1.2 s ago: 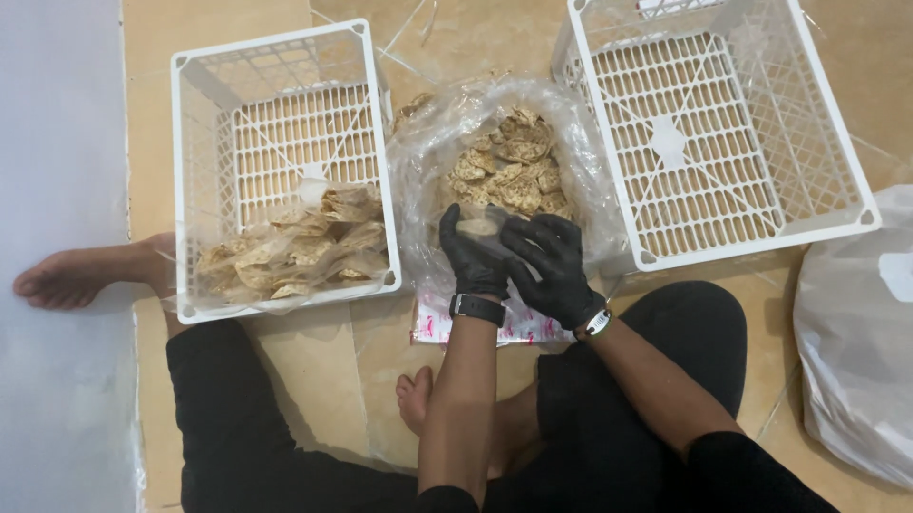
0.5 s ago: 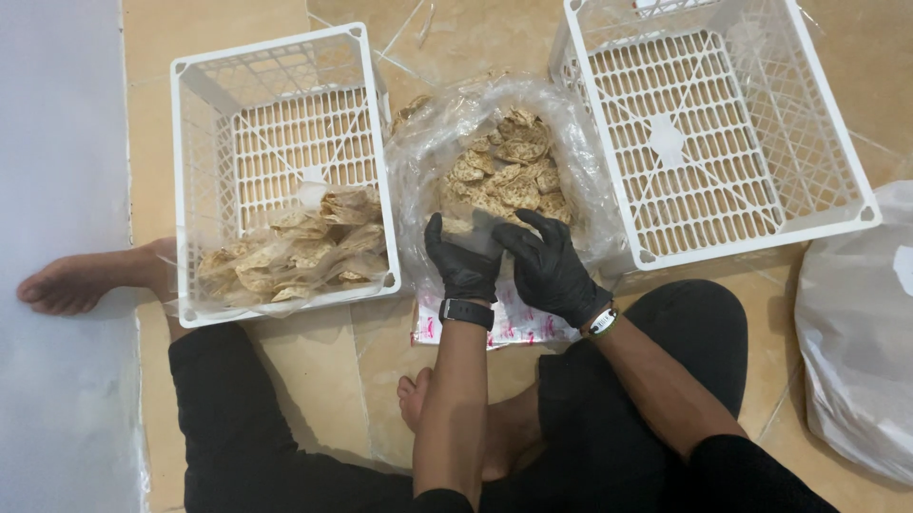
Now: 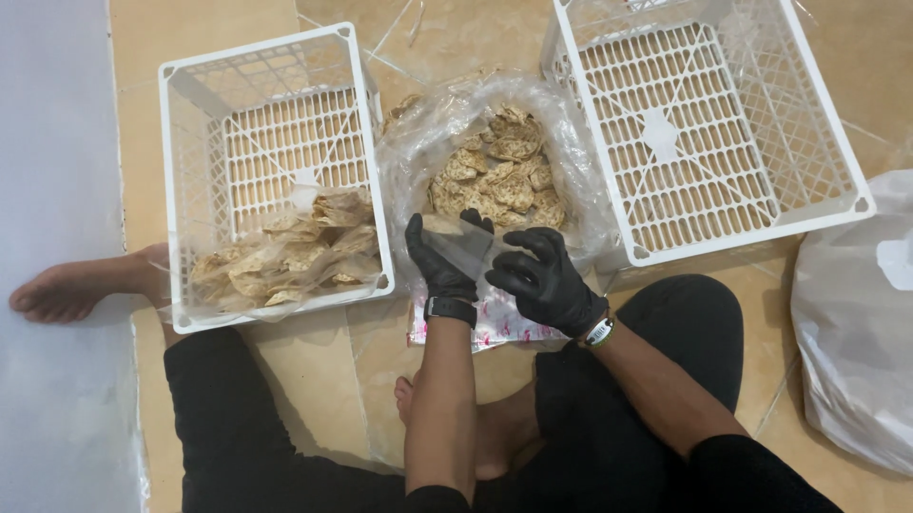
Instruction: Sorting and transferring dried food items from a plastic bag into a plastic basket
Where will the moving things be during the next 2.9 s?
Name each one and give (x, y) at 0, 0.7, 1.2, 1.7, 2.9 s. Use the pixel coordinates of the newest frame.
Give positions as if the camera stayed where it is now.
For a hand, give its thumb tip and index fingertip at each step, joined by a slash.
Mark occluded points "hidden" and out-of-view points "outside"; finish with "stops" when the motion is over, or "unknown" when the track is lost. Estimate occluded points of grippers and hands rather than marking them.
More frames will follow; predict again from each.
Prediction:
right hand: (512, 276)/(493, 279) (500, 291)/(524, 292) (503, 245)/(504, 216) (506, 230)/(504, 202) (545, 184)/(542, 161)

